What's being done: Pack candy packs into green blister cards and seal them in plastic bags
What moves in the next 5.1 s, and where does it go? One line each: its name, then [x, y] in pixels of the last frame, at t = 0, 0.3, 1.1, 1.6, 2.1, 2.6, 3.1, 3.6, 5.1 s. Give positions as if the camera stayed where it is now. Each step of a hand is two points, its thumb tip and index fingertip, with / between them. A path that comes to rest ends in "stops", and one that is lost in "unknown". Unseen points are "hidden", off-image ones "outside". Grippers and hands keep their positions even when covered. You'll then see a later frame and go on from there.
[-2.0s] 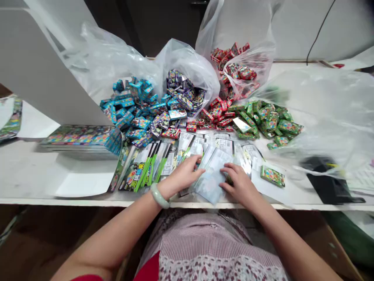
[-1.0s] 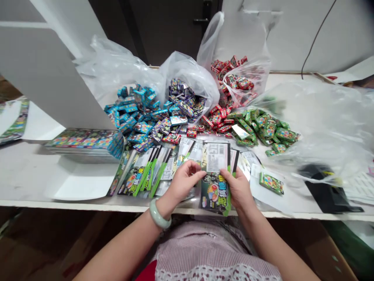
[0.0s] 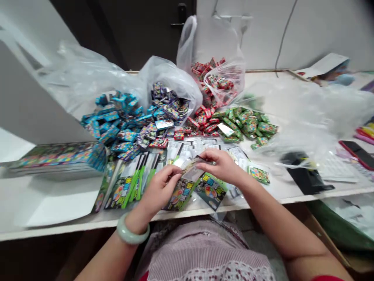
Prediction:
green and black printed card sleeve: [184, 184] [180, 176] [175, 170] [177, 200] [175, 213] [173, 215] [168, 220] [166, 221] [175, 211]
left hand: [181, 175]/[184, 176] [180, 178]/[182, 162] [170, 173]/[172, 164] [163, 173]/[159, 158] [161, 186]/[163, 186] [161, 184]/[162, 186] [163, 190]/[159, 190] [159, 186]/[158, 189] [165, 193]/[166, 192]
right hand: [195, 165]/[195, 164] [193, 165]/[188, 167] [182, 173]/[183, 169] [186, 192]/[187, 173] [189, 185]/[184, 182] [186, 181]/[188, 183] [179, 190]/[180, 190] [173, 186]/[177, 189] [199, 198]/[192, 190]

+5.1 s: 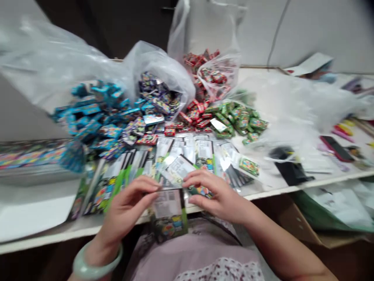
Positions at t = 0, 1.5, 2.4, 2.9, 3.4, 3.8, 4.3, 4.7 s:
green and black printed card sleeve: [168, 213] [172, 206] [172, 215] [167, 215] [171, 210] [153, 169] [159, 173] [164, 177]
green candy pack: hidden hidden hidden hidden hidden hidden [212, 131] [178, 162]
left hand: [157, 193]/[158, 193] [159, 184]/[156, 184] [169, 187]/[170, 187] [169, 186]/[168, 184] [171, 188]/[172, 179] [126, 163]/[120, 160] unknown
right hand: [194, 198]/[187, 190] [245, 152]/[243, 152] [185, 180]/[190, 182] [168, 180]/[177, 183] [168, 183]/[173, 185] [223, 121]/[224, 117] [215, 130]/[214, 135] [184, 163]/[178, 151]

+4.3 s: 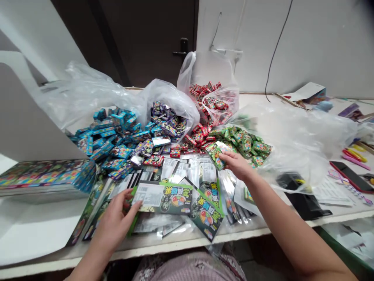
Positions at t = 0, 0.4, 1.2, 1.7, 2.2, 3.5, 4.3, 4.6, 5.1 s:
green and black printed card sleeve: [162, 198] [167, 204] [163, 203] [169, 199] [162, 204] [162, 207] [138, 201] [142, 204] [155, 202]
green candy pack: [215, 155] [182, 187] [179, 187] [210, 174] [191, 186] hidden hidden hidden hidden
red candy pack: hidden hidden hidden hidden hidden hidden [209, 142] [203, 170] [196, 174]
right hand: [218, 155]/[217, 159] [188, 189]/[182, 175] [181, 203]/[181, 172] [210, 187]/[208, 165] [194, 201]/[190, 177] [192, 213]/[184, 193] [209, 145]/[209, 143] [204, 179]/[203, 172] [198, 187]/[191, 165]

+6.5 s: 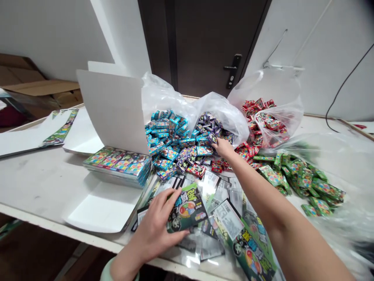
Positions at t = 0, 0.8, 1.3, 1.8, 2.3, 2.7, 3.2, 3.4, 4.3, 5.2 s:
green and black printed card sleeve: [178, 211] [182, 216] [190, 219] [193, 225] [192, 221] [180, 215] [175, 210] [180, 215] [195, 226] [206, 236]
purple candy pack: [213, 140] [226, 184] [231, 203] [234, 224] hidden hidden hidden hidden hidden hidden
blue candy pack: [204, 151] [204, 151] [204, 151] [204, 151] [204, 151] [203, 152] [211, 166] [221, 184] [240, 203] [232, 225]
left hand: [181, 228]/[181, 190] [187, 232]/[188, 194] [197, 238]/[198, 198] [202, 250]/[206, 205] [199, 243]/[199, 200] [184, 232]/[182, 193] [180, 226]/[179, 190] [186, 230]/[185, 194] [200, 245]/[204, 204] [210, 262]/[213, 214]
right hand: [212, 145]/[214, 143] [232, 188]/[230, 184] [231, 215]/[233, 191] [242, 239]/[225, 217] [222, 229]/[212, 207] [207, 154]/[204, 150] [215, 167]/[212, 167] [230, 192]/[227, 188] [246, 224]/[234, 193] [239, 265]/[228, 214]

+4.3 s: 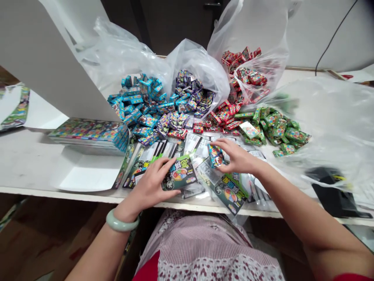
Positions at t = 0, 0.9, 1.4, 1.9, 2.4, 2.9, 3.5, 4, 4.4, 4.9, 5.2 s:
green and black printed card sleeve: [171, 175] [180, 179] [190, 189] [200, 206] [196, 204] [198, 204] [196, 207] [199, 202] [201, 197] stops
blue candy pack: [216, 155] [204, 172] [202, 159] [199, 179] [196, 175] [198, 175] [196, 182] [197, 177] hidden hidden hidden
left hand: [178, 188]/[178, 157] [185, 196]/[185, 163] [189, 179]/[185, 164] [193, 200]/[184, 176] [189, 195]/[184, 173] [186, 177]/[186, 176] [191, 177]/[189, 181] [189, 183]/[192, 177] [187, 175]/[188, 173] [188, 173]/[190, 172] [189, 173]/[191, 172]
right hand: [217, 168]/[207, 146] [206, 193]/[196, 160] [210, 173]/[204, 152] [207, 184]/[201, 183] [210, 180]/[212, 168] [210, 176]/[211, 176] [204, 177]/[208, 182] [208, 181]/[208, 183] [257, 158]/[252, 156] [267, 160]/[265, 162] [270, 160]/[269, 162]

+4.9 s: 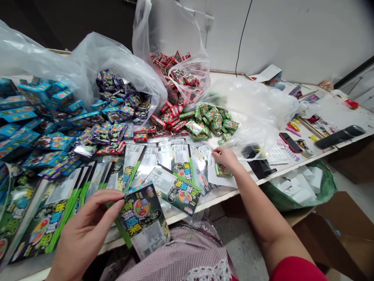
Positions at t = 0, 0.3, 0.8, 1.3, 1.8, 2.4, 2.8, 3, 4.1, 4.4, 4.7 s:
green and black printed card sleeve: [144, 222] [145, 221] [137, 235] [137, 232] [106, 237] outside hidden hidden hidden hidden hidden
printed cards in clear plastic bag: [173, 190] [173, 190] [173, 190] [173, 190] [173, 190] [178, 184] [167, 184] [169, 177] stops
white sticker sheet: [220, 173] [220, 173] [220, 173] [220, 173] [220, 173] [220, 173] [220, 173] [220, 173] [220, 171] [222, 171] [227, 168]
left hand: [121, 201]/[123, 199] [122, 200]/[124, 198] [130, 203]/[132, 202] [137, 199]/[129, 201] [81, 246]/[82, 226] outside outside [123, 167]/[129, 159] [215, 165]/[215, 167] [215, 158]/[216, 160] [218, 160]/[218, 160]
right hand: [214, 153]/[213, 156] [215, 153]/[215, 155] [137, 195]/[144, 197] [132, 193]/[143, 195] [154, 178]/[150, 180] [175, 193]/[168, 182] [175, 185]/[171, 171] [213, 170]/[209, 166] [225, 181]/[222, 174] [236, 176]/[233, 173] [240, 165]/[240, 162]

